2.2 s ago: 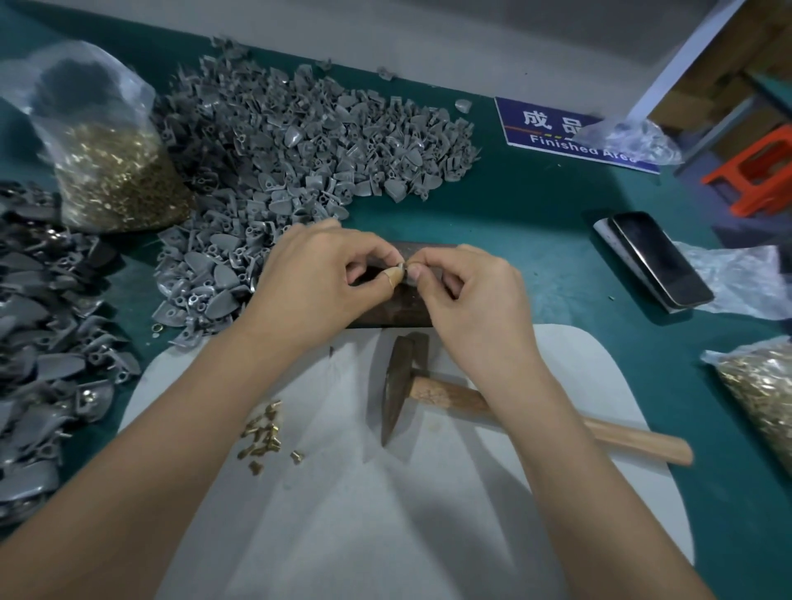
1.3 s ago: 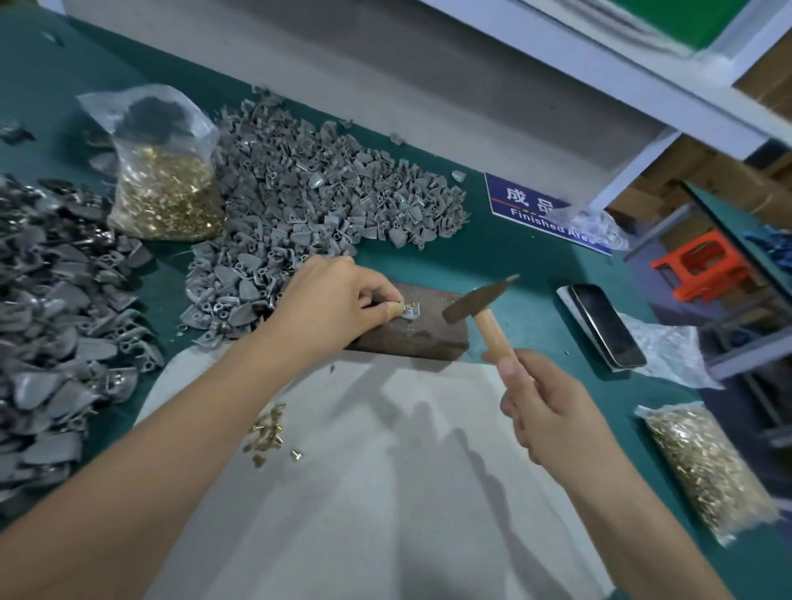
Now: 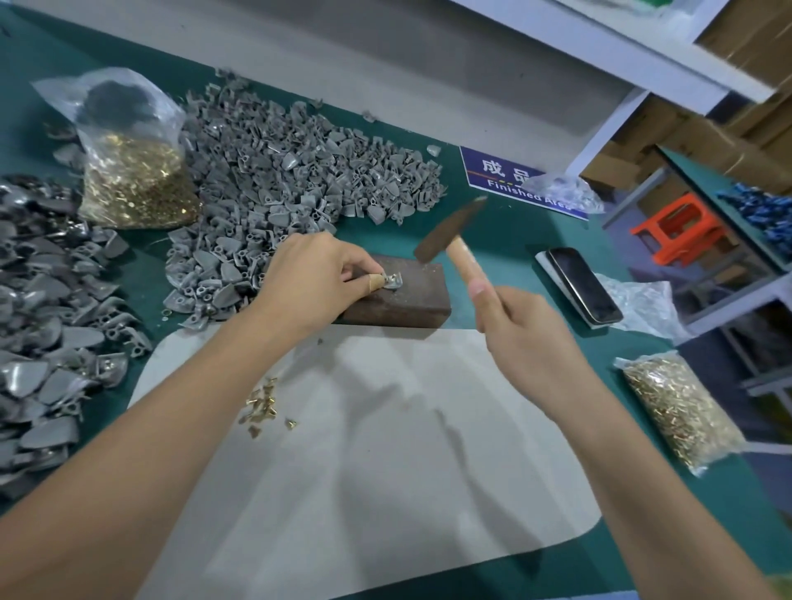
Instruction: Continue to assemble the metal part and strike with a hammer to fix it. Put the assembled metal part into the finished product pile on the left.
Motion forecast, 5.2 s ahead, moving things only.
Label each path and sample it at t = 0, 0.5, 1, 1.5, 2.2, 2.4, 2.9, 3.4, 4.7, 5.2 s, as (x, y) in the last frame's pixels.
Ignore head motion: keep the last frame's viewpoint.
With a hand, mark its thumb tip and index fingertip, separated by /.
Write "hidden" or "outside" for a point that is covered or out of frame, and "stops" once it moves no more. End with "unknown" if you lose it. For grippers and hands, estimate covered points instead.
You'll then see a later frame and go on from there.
hammer with wooden handle: (470, 270) (462, 305) (451, 407) (451, 398) stops
small gray metal part: (391, 281) (393, 282) (406, 304) (126, 357) outside outside hidden hidden hidden hidden
left hand: (386, 273)/(382, 271) (387, 271)/(382, 269) (391, 293)/(389, 297) (122, 363)/(130, 360) outside outside (190, 395)/(200, 398) (233, 363)/(241, 365) (308, 274)/(322, 272) (375, 272)/(386, 257)
right hand: (478, 277)/(497, 330) (478, 320)/(475, 351) (441, 399)/(439, 374) (156, 359)/(124, 353) outside outside (269, 342)/(259, 346) (284, 427)/(283, 419) (386, 294)/(382, 298) (428, 275)/(421, 264)

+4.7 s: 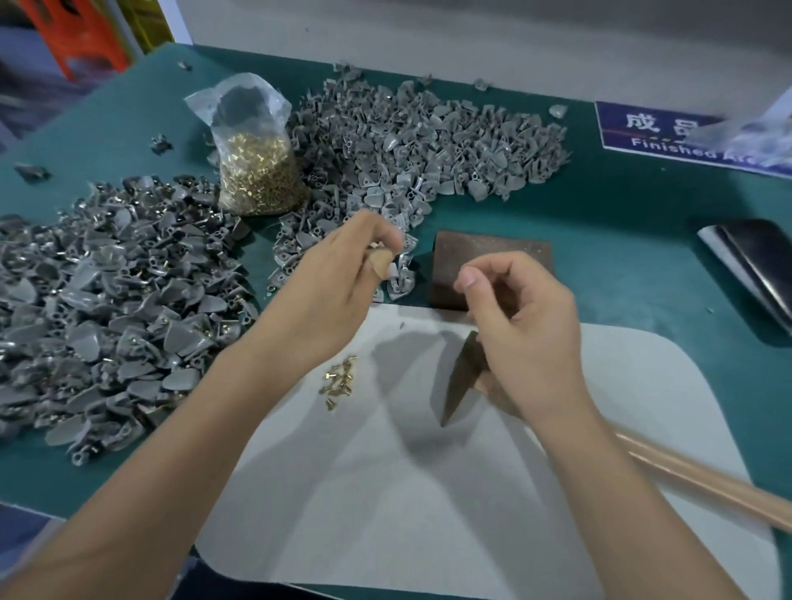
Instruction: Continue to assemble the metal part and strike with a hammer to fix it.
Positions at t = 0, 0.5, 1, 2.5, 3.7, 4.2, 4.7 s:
hammer with wooden handle: (625, 442) (625, 442) (625, 442) (625, 442) (625, 442) (625, 442) (553, 415)
small gray metal part: hidden (472, 246) (470, 259) (468, 265) stops
left hand: (386, 251)/(400, 249) (463, 251)/(477, 234) (459, 260)/(471, 228) (457, 263)/(459, 257) (464, 260)/(466, 249) stops
right hand: (470, 274)/(464, 278) (526, 254)/(518, 241) (522, 257)/(523, 241) (475, 245)/(465, 253) (481, 255)/(469, 264) (516, 320)/(509, 320) (628, 466)/(629, 427)

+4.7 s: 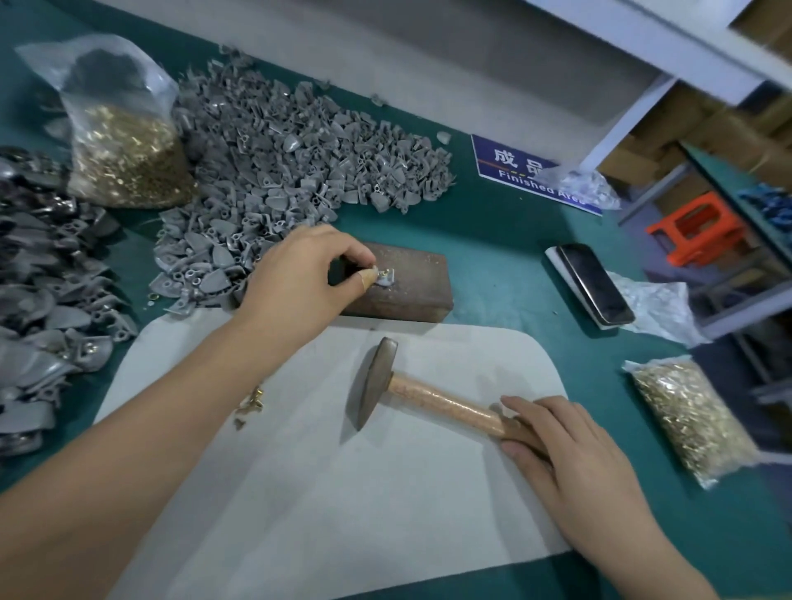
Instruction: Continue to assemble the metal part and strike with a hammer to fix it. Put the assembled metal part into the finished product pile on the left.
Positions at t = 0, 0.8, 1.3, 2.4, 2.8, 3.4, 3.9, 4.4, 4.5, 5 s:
hammer with wooden handle: (455, 408) (483, 402) (448, 395) (490, 292) (482, 272) (463, 289) (455, 319) (461, 414) (457, 407) (457, 407)
small gray metal part: (384, 277) (384, 278) (384, 278) (386, 279) (387, 279) (386, 277) (385, 276) (385, 278) (387, 266) (72, 253)
left hand: (373, 269)/(371, 261) (374, 267)/(376, 264) (374, 268)/(374, 266) (376, 268)/(376, 269) (374, 267)/(375, 267) (376, 268)/(376, 264) (375, 264)/(374, 261) (374, 268)/(376, 267) (375, 257)/(377, 260) (50, 263)/(58, 249)
right hand: (510, 442)/(508, 410) (584, 439)/(571, 394) (488, 405)/(481, 376) (502, 303)/(484, 328) (499, 298)/(476, 317) (490, 314)/(475, 353) (482, 337)/(467, 358) (460, 410)/(453, 384) (444, 363)/(439, 340) (91, 249)/(74, 246)

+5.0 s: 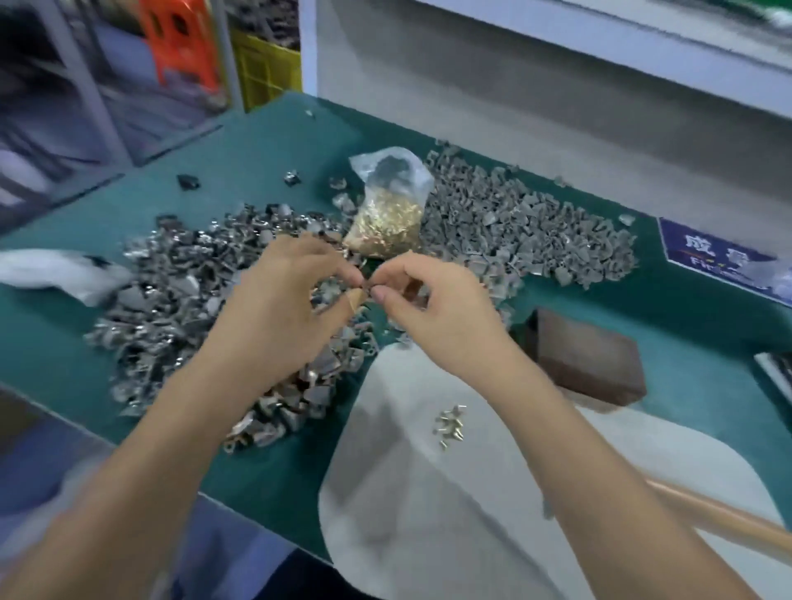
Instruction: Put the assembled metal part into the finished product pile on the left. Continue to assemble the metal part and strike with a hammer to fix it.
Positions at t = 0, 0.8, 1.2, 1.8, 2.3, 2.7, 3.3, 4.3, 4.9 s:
small gray metal part: hidden hidden hidden hidden (497, 343) (534, 314) (573, 348) (565, 345) (567, 345)
left hand: (357, 295)/(360, 286) (387, 316)/(388, 321) (464, 322)/(462, 332) (507, 317)/(499, 315) (502, 353)/(500, 335) (531, 319)/(531, 305) (561, 340)/(563, 333) stops
right hand: (378, 289)/(369, 286) (419, 331)/(412, 333) (473, 418)/(458, 404) (480, 398)/(481, 394) (575, 349)/(576, 338) (590, 341)/(583, 320) (585, 338)/(589, 329) (567, 337)/(558, 340) (570, 340)/(571, 340)

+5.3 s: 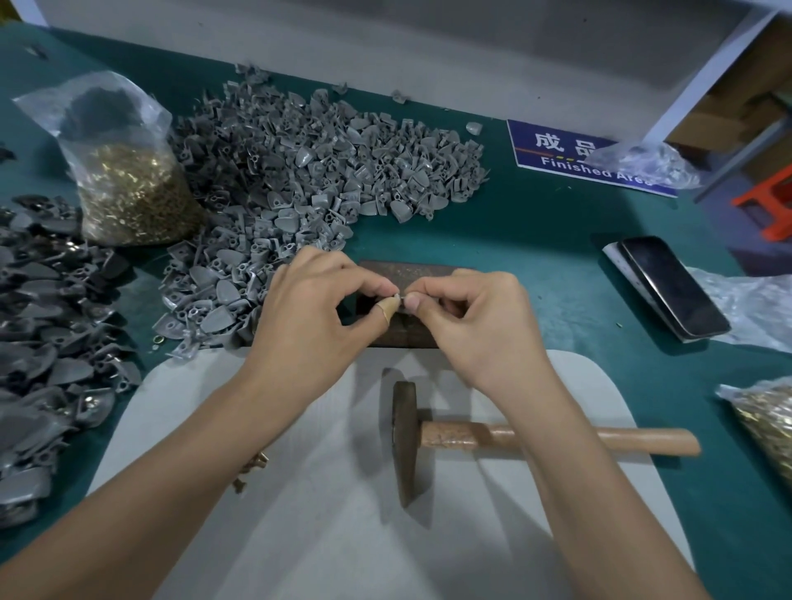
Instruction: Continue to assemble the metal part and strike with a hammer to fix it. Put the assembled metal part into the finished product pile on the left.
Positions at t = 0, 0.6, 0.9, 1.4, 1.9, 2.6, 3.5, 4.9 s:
hammer with wooden handle: (489, 435) (489, 435) (489, 435) (529, 355) (465, 282) (494, 271) (471, 481) (497, 485)
left hand: (394, 301)/(396, 292) (393, 301)/(396, 293) (399, 300)/(399, 299) (394, 300)/(395, 299) (398, 296)/(397, 296) (395, 294)/(395, 297) (393, 299)/(393, 301) (188, 415)/(215, 382)
right hand: (407, 294)/(401, 299) (408, 293)/(400, 300) (446, 332)/(439, 328) (547, 367)/(527, 388) (470, 291)/(478, 323) (492, 275)/(506, 336) (419, 433)/(438, 398) (266, 407)/(249, 410)

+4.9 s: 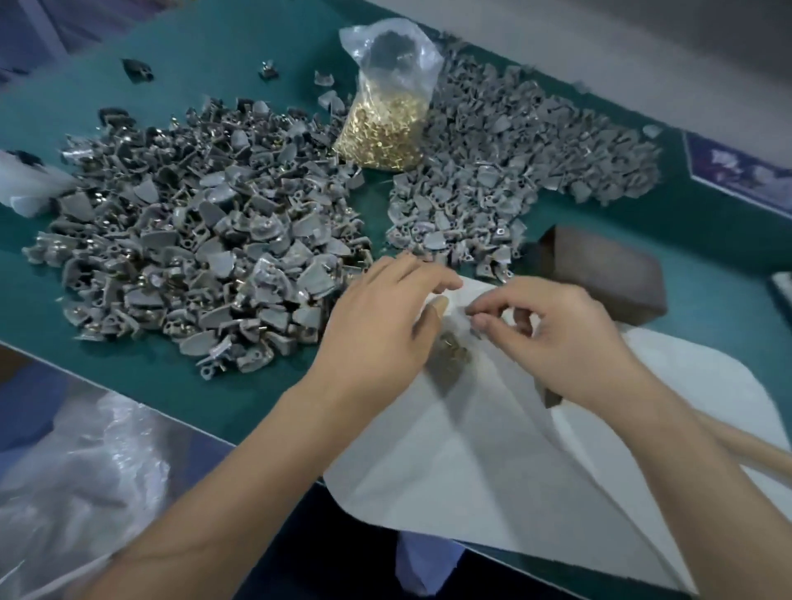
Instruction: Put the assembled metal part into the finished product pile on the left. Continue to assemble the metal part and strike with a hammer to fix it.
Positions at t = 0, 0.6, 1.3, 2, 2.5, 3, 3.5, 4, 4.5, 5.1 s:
small gray metal part: hidden hidden hidden hidden (523, 249) (613, 264) (611, 263) (608, 263) (606, 267) (607, 269)
left hand: (430, 303)/(454, 285) (426, 296)/(449, 282) (478, 266)/(493, 268) (535, 283)/(548, 259) (538, 256)/(543, 255) (610, 249)/(618, 246) (616, 267)/(624, 237) (599, 265)/(621, 247) (596, 266)/(616, 244) (600, 267)/(602, 259)
right hand: (478, 318)/(469, 315) (484, 326)/(486, 324) (574, 292)/(576, 288) (589, 292)/(586, 274) (692, 262)/(680, 249) (681, 260)/(674, 255) (659, 265)/(659, 263) (652, 269)/(649, 265) (619, 263)/(614, 264) (615, 261)/(607, 268)

